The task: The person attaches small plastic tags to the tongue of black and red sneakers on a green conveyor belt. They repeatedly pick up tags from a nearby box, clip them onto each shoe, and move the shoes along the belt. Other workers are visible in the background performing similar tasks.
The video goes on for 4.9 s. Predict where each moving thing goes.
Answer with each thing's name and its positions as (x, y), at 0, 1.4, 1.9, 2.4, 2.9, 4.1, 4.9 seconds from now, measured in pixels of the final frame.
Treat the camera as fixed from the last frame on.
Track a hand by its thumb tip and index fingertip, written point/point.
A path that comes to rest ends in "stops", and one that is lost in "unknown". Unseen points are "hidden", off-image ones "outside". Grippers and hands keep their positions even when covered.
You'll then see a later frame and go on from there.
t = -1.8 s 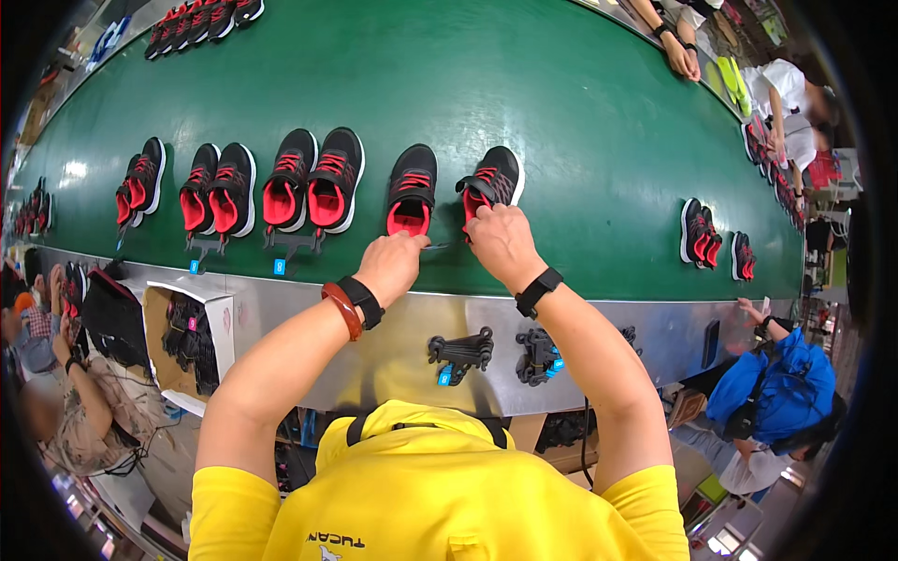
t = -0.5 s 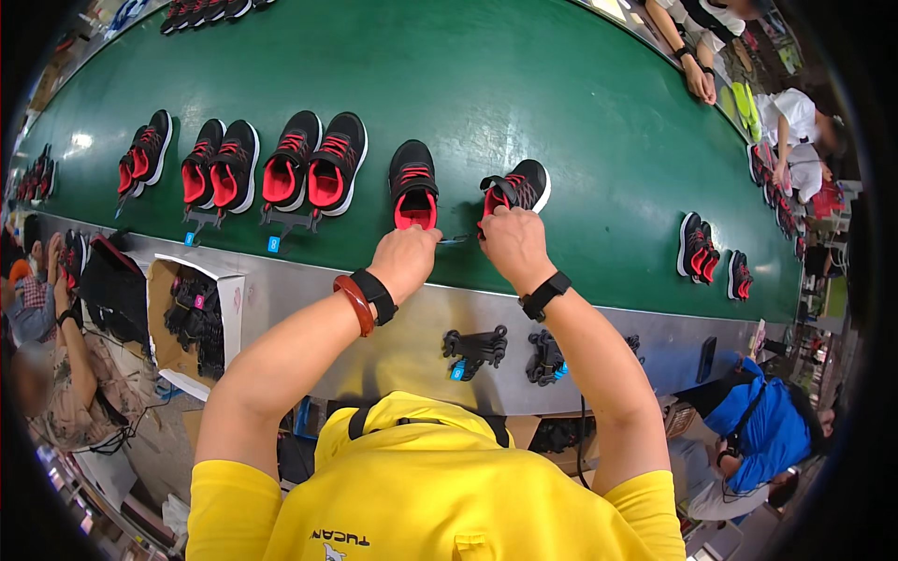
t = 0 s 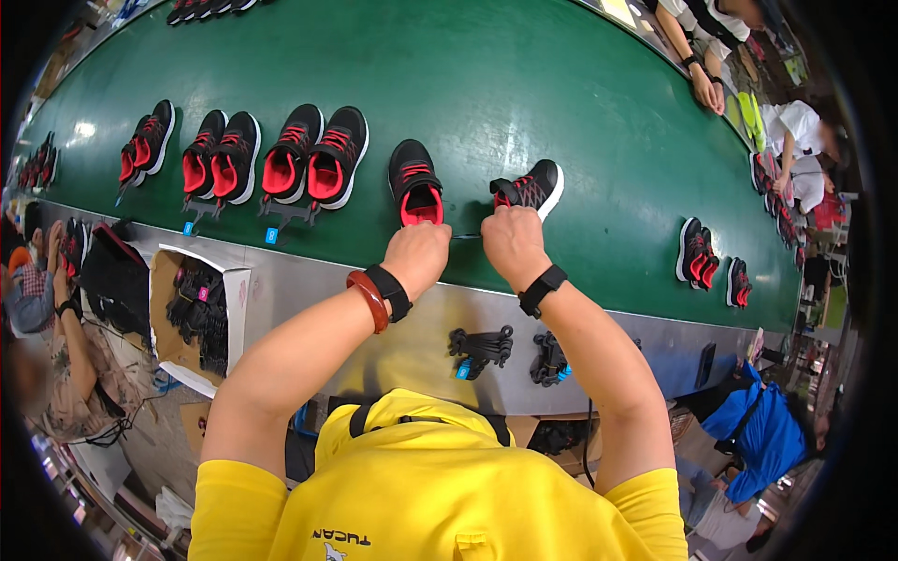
black and red sneaker: (415, 184) (443, 185) (411, 173) (390, 168) (404, 162) (411, 169) (411, 169)
black and red sneaker: (528, 194) (489, 167) (451, 173) (432, 171) (450, 169) (463, 172) (463, 172)
black hanger with blue tag: (466, 236) (471, 280) (415, 237) (383, 238) (400, 233) (418, 229) (418, 229)
black and red sneaker: (690, 251) (690, 251) (690, 251) (671, 246) (581, 197) (551, 199) (545, 209)
black and red sneaker: (706, 258) (706, 258) (706, 258) (692, 260) (613, 214) (567, 204) (567, 204)
black hanger with blue tag: hidden hidden hidden hidden hidden (531, 301) (539, 275)
left hand: (437, 239)/(437, 240) (425, 277)/(458, 250) (386, 238)/(403, 221) (354, 237)/(379, 221) (375, 230)/(401, 206) (518, 233)/(528, 225) (521, 265)/(545, 250)
right hand: (494, 230)/(498, 234) (501, 245)/(497, 227) (620, 225)/(630, 211) (650, 271)/(664, 270) (555, 226)/(571, 228) (536, 316)/(534, 307) (553, 270)/(541, 269)

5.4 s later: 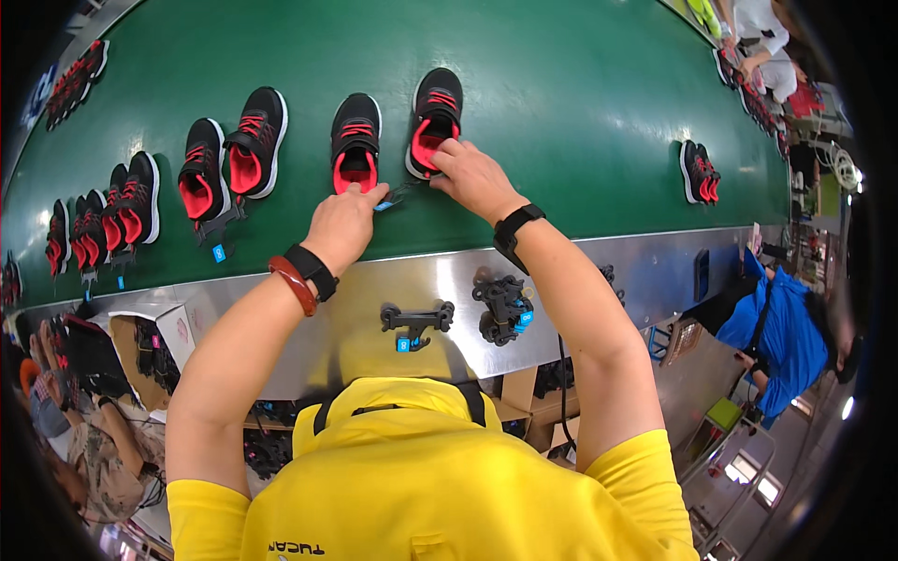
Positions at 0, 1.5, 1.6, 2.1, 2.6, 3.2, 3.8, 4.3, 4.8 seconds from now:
black and red sneaker: (356, 144) (355, 146) (349, 147) (318, 156) (309, 163) (321, 156) (334, 147) (311, 151) (316, 158)
black and red sneaker: (435, 122) (405, 144) (403, 146) (375, 153) (370, 157) (386, 150) stops
black hanger with blue tag: (391, 198) (390, 219) (388, 222) (356, 230) (350, 234) (362, 225) (371, 220) (336, 224) (336, 224)
black and red sneaker: hidden hidden (645, 148) (645, 148) (645, 148) (595, 137) (442, 146) stops
black and red sneaker: hidden hidden (667, 144) (667, 144) (667, 144) (619, 137) (481, 138) stops
black and red sneaker: (692, 173) (692, 173) (692, 173) (681, 171) (673, 174) (645, 146) (526, 140) stops
black and red sneaker: (707, 174) (707, 174) (707, 174) (700, 172) (691, 174) (666, 154) (558, 147) (553, 155) (553, 155)
bunch of black hangers with blue tags: (502, 307) (502, 307) (502, 307) (502, 307) (502, 307) (502, 307) (502, 307) (552, 287) (592, 280)
left hand: (364, 210)/(383, 184) (346, 218)/(351, 210) (345, 217)/(350, 211) (313, 237)/(323, 226) (306, 243)/(312, 234) (325, 224)/(329, 220) (342, 207)/(345, 203) (299, 229)/(320, 198) (417, 212)/(439, 189)
right hand: (436, 186)/(435, 164) (599, 165)/(595, 164) (649, 177)/(646, 176) (688, 192)/(698, 188) (680, 192)/(690, 191) (639, 167)/(651, 168) (535, 170)/(547, 162) (525, 310)/(537, 267) (564, 290)/(581, 254)

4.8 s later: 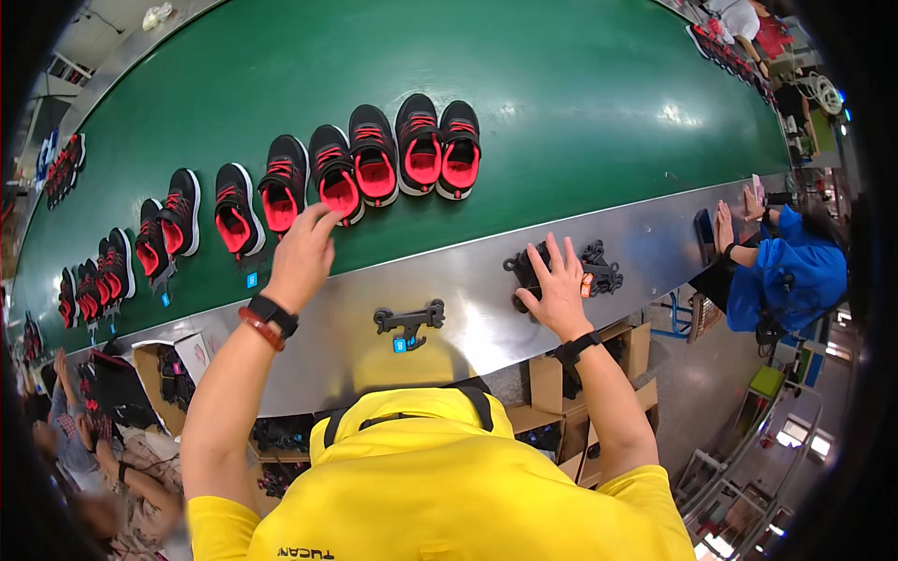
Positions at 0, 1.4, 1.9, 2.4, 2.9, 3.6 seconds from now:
black and red sneaker: (335, 174) (332, 181) (327, 187) (322, 192) (316, 192) (329, 186)
black and red sneaker: (373, 156) (373, 156) (365, 155) (363, 162) (356, 153) (422, 174)
black hanger with blue tag: hidden (356, 268) (351, 246) (352, 238) (355, 237) (329, 250)
bunch of black hangers with blue tags: (533, 276) (569, 265) stops
left hand: (326, 241)/(338, 216) (342, 236)/(347, 226) (342, 257)/(352, 233) (336, 253)/(351, 230) (337, 253)/(351, 232) (306, 230)/(317, 198)
right hand: (518, 293)/(526, 250) (373, 273)/(367, 258) (387, 211)/(378, 193) (387, 218)/(388, 210) (380, 216)/(384, 213) (418, 295)/(409, 267)

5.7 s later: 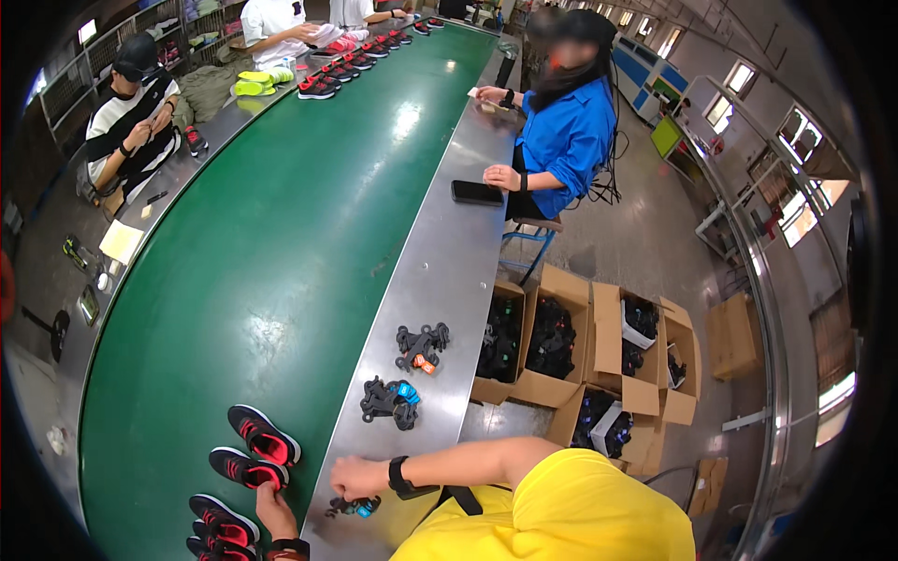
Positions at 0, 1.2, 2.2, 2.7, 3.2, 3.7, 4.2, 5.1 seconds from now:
black and red sneaker: (247, 468) (242, 497) (246, 499) (253, 500) (259, 502) (247, 490) (245, 516) (245, 516)
black and red sneaker: (264, 435) (264, 435) (264, 435) (257, 461) (262, 461) (251, 456) (247, 488) (247, 488)
black hanger with blue tag: hidden (328, 494) (322, 509) (306, 501) (309, 499) (303, 483) (284, 528) (284, 528)
left hand: (277, 493)/(275, 485) (284, 506)/(280, 500) (284, 513)/(278, 503) (301, 521)/(288, 502) (302, 525)/(295, 508) (300, 511)/(287, 494) (359, 556)/(349, 546) (476, 549)/(472, 542)
right hand: (347, 495)/(346, 492) (327, 492)/(310, 484) (317, 506)/(306, 504) (302, 469)/(284, 473) (304, 484)/(293, 479) (291, 470)/(276, 471) outside outside

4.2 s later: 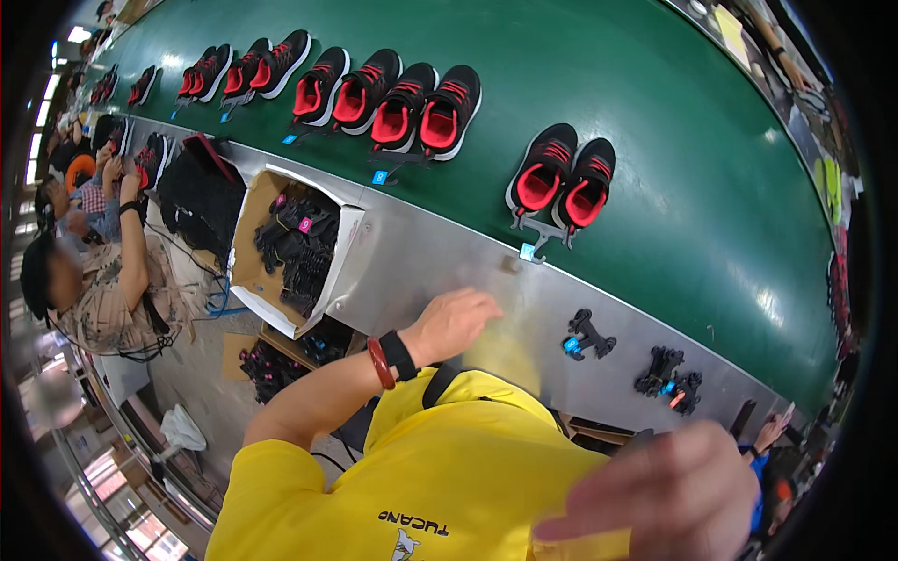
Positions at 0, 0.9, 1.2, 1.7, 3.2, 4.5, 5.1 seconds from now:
blue-framed stool with dark seat: hidden (338, 528) (338, 528) (327, 437) (419, 440) (412, 401) (454, 396)
left hand: (481, 319)/(501, 311) (436, 409)/(443, 404) (425, 423)/(429, 418) (385, 419)/(388, 399) (465, 410)/(434, 384) (432, 402)/(429, 395) (393, 379)/(388, 373)
right hand: (595, 559)/outside outside outside (430, 463)/(425, 465) (487, 406)/(461, 414) (541, 418)/(526, 411) (570, 405)/(562, 397)

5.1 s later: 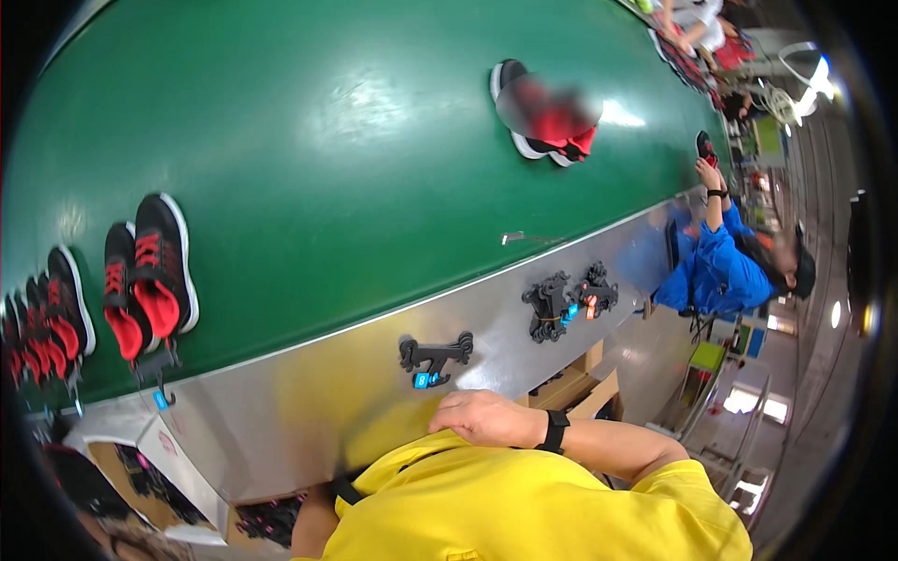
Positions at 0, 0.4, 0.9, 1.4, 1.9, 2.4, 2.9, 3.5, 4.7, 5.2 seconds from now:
blue-framed stool with dark seat: (386, 436) (403, 412) (422, 385) (422, 385) (422, 385) (422, 385) (422, 385) (422, 385) hidden hidden
black and red sneaker: (525, 111) (525, 111) (525, 111) (525, 111) (525, 111) (525, 111) (451, 91) (423, 111) (322, 274) (315, 266)
black and red sneaker: (570, 129) (570, 129) (570, 129) (570, 129) (570, 129) (570, 129) (502, 100) (443, 142) (369, 239) (369, 239)
black hanger with blue tag: (434, 356) (434, 356) (434, 356) (434, 356) (434, 356) (434, 356) (434, 356) (434, 356) (428, 338) (424, 335)
left hand: (324, 476)/(318, 473) (294, 469)/(288, 462) (331, 461)/(323, 449) (385, 474)/(373, 461) (398, 273)/(377, 259) (432, 96)/(428, 84) (452, 104)/(463, 74) (422, 153)/(388, 118) (305, 302)/(312, 293) (330, 320)/(338, 314)
right hand: (450, 426)/(434, 426) (431, 439)/(417, 437) (415, 449)/(416, 450) (409, 413)/(406, 415) (404, 403)/(391, 409) (430, 420)/(423, 417) (403, 422)/(394, 420) (412, 398)/(399, 398) (446, 339)/(448, 329) (436, 359)/(438, 327)

